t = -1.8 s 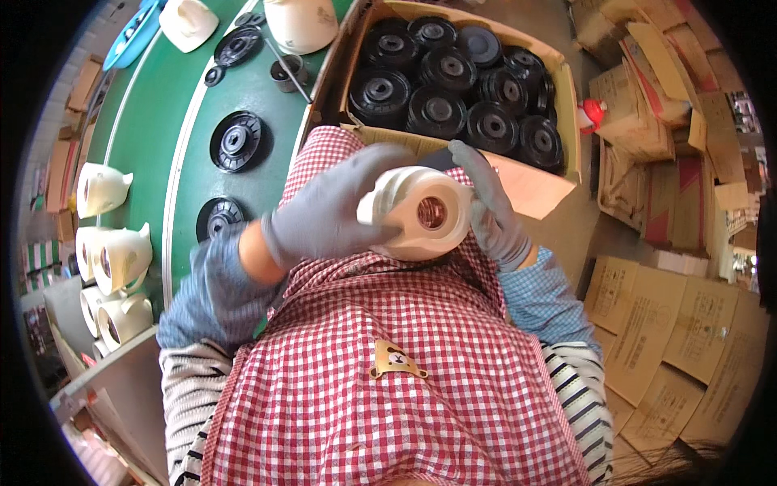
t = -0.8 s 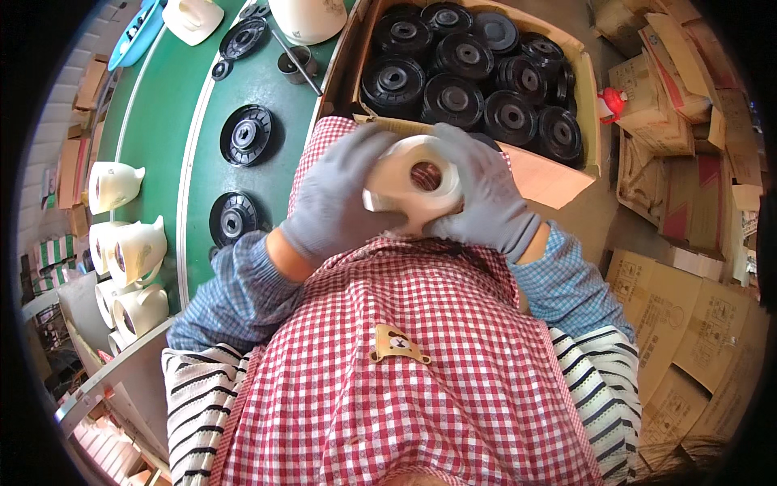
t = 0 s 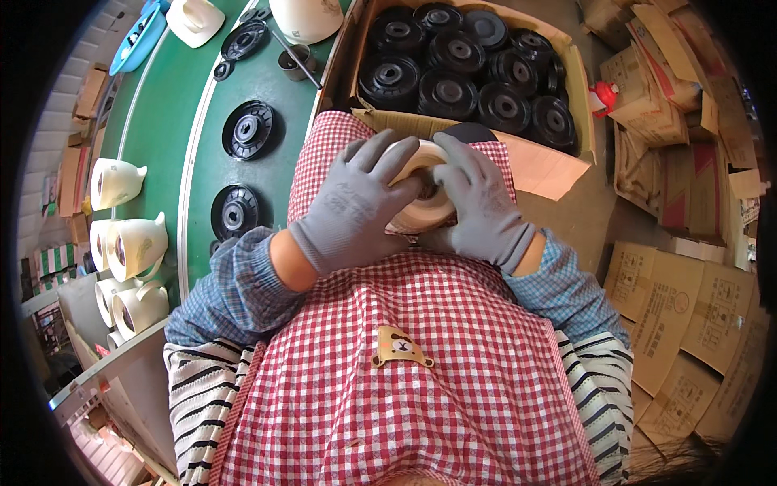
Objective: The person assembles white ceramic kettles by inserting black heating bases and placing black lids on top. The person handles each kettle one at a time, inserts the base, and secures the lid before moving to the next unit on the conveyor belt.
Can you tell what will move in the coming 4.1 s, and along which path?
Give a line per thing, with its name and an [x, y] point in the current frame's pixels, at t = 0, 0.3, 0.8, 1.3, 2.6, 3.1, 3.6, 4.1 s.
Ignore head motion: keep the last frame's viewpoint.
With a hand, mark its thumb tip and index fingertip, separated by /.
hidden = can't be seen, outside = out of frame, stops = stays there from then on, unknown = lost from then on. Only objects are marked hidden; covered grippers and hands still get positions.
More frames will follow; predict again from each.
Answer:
white kettle with handle: [419, 188] [412, 185] [400, 182] [406, 197] [406, 155] [411, 172] [407, 156] [405, 159]
left hand: [401, 228]/[420, 176] [400, 228]/[406, 194] [377, 160]/[401, 102] [408, 174]/[392, 100] [364, 174]/[361, 127] [424, 138]/[447, 122] [439, 133]/[451, 126] [431, 132]/[444, 131]
right hand: [427, 231]/[431, 168] [420, 222]/[419, 194] [421, 193]/[434, 123] [410, 172]/[398, 107] [443, 156]/[439, 81] [444, 186]/[397, 118] [428, 191]/[383, 149] [428, 200]/[376, 157]

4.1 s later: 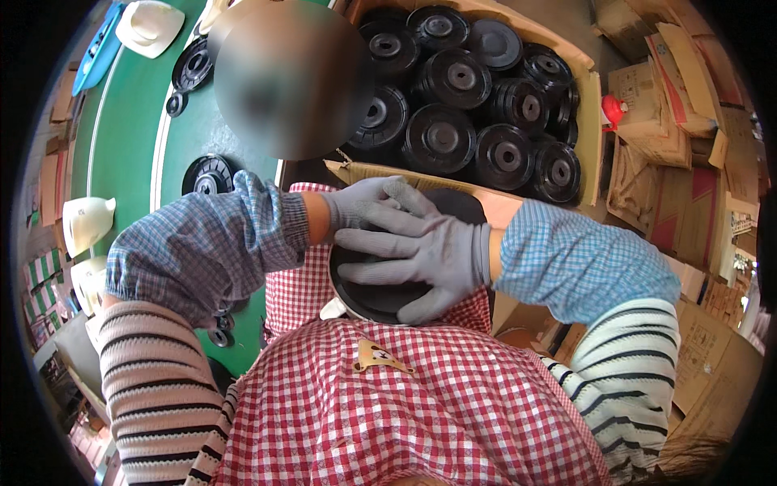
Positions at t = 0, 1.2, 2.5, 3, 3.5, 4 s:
white kettle with handle: [382, 279] [99, 156] [125, 76] stops
white kettle with handle: [87, 224] [87, 224] [86, 180] [274, 241] [247, 288] [219, 314]
left hand: [415, 221]/[431, 217] [106, 191]/[115, 167] [98, 200]/[88, 194] [254, 307]/[215, 285] [288, 283]/[281, 252] [237, 297]/[234, 273]
right hand: [406, 319]/[351, 274] [383, 197]/[374, 145] [296, 206]/[288, 150] [339, 192]/[319, 161] [211, 318]/[201, 262] [220, 159]/[229, 124]

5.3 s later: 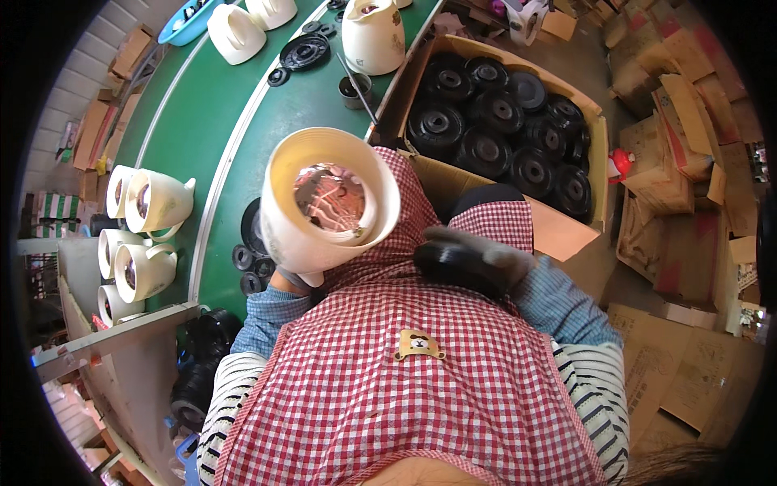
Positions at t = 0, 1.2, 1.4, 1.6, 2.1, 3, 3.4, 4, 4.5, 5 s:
white kettle with handle: [328, 203] [386, 212] [391, 216] [393, 217] [396, 216] [401, 213] [416, 221] [468, 251] [449, 245] [452, 236]
round black kettle base: [461, 267] [474, 201] [478, 210] [484, 211] [497, 221] [498, 224] hidden hidden hidden hidden
left hand: [320, 210]/[331, 182] [351, 191]/[371, 166] [352, 192]/[374, 168] [353, 197]/[375, 174] [341, 195]/[364, 172] [348, 193]/[372, 172] [375, 197]/[377, 159] [449, 294]/[480, 241] [434, 277]/[446, 256] [394, 257]/[390, 178]
right hand: [492, 256]/[428, 227] [473, 257]/[466, 156] [470, 270]/[464, 163] [474, 267]/[472, 162] [472, 246]/[473, 158] [473, 221]/[472, 150] [461, 207]/[450, 180] [475, 305]/[492, 227] [453, 279]/[456, 254] [456, 278]/[483, 188]

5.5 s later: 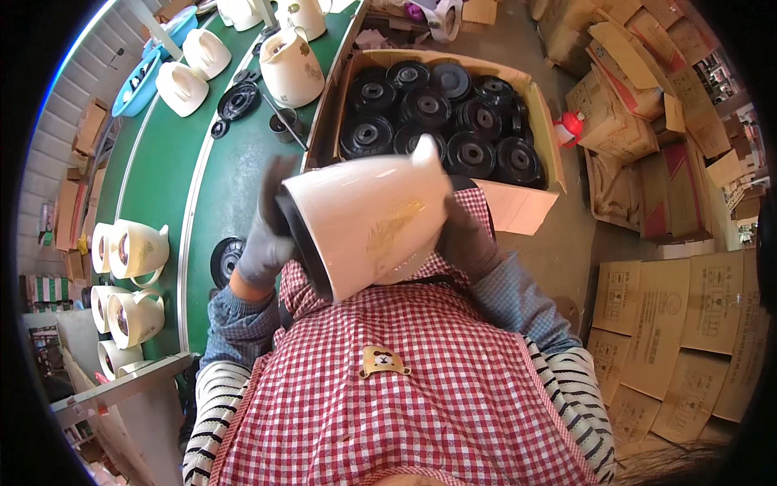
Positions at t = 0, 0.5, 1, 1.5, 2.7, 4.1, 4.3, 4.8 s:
white kettle with handle: [368, 222] [393, 238] [385, 230] [386, 226] [348, 157] [226, 193] [188, 151] [170, 116]
round black kettle base: [301, 243] [390, 235] [376, 233] [379, 227] [355, 192] [278, 206] hidden hidden
left hand: [304, 245]/[289, 160] [388, 196]/[396, 182] [403, 191]/[403, 184] [404, 189]/[397, 189] [335, 194]/[357, 179] [202, 210]/[218, 187] [156, 191]/[167, 182] [169, 119]/[163, 129]
right hand: [456, 200]/[419, 175] [422, 263]/[389, 206] [398, 265]/[362, 230] [386, 271]/[353, 240] [358, 168]/[338, 135] [264, 183]/[230, 142] [302, 149]/[290, 124] [389, 190]/[386, 174]

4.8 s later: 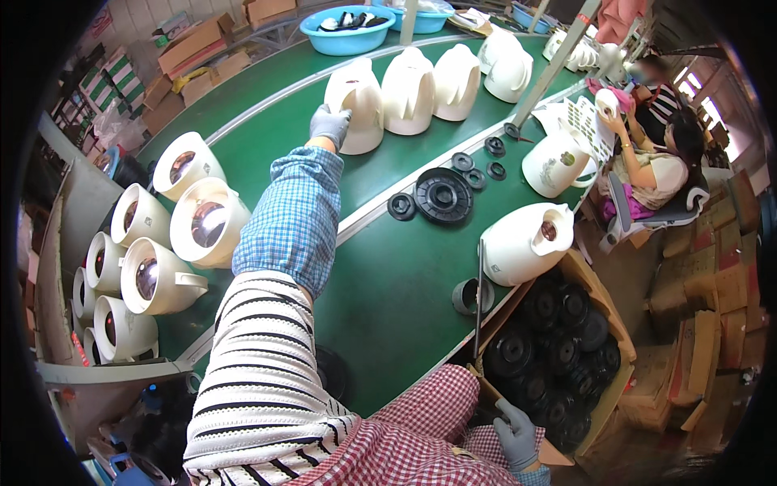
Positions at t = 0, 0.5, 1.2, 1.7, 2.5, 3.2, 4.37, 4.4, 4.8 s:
white kettle with handle: [211, 222] [220, 220] [500, 439] [459, 453] hidden hidden hidden hidden hidden
stack of round black kettle bases: [511, 351] [511, 351] [511, 351] [511, 351] [499, 349] [539, 362] [412, 335] stops
left hand: [352, 114]/[336, 112] [226, 256]/[210, 238] [429, 446]/[448, 421] unknown
right hand: [491, 421]/[498, 401] [469, 420]/[471, 396] [543, 443]/[537, 408] [502, 457]/[493, 413] [505, 328]/[503, 328] [557, 350]/[544, 314] outside/[439, 476] outside/[439, 476] outside/[528, 467]

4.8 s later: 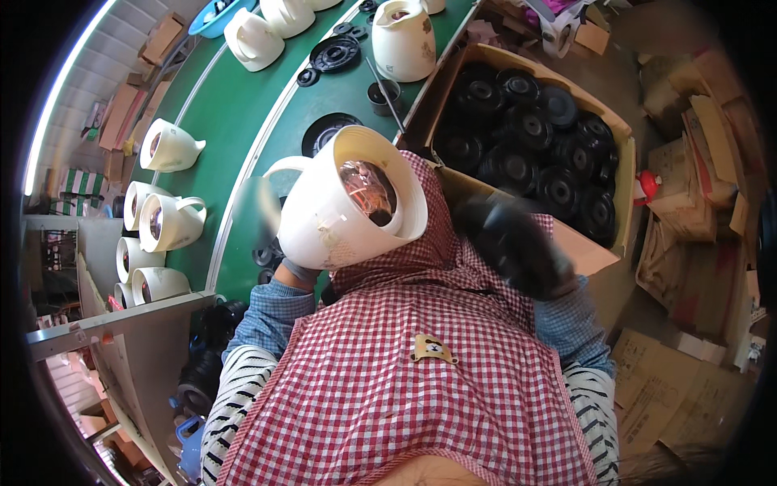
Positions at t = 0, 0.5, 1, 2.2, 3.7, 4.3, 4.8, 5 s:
white kettle with handle: hidden [390, 228] [395, 233] [426, 240] [431, 230] [438, 255] [449, 217] [479, 257]
round black kettle base: [510, 247] [468, 218] [473, 227] [520, 250] [511, 249] [523, 284] hidden hidden
right hand: [558, 274]/[489, 196] [479, 287]/[478, 172] [471, 299]/[475, 186] [598, 176]/[575, 117] [497, 272]/[515, 182] [507, 324]/[538, 215] [548, 204]/[551, 151] [524, 250]/[517, 198]

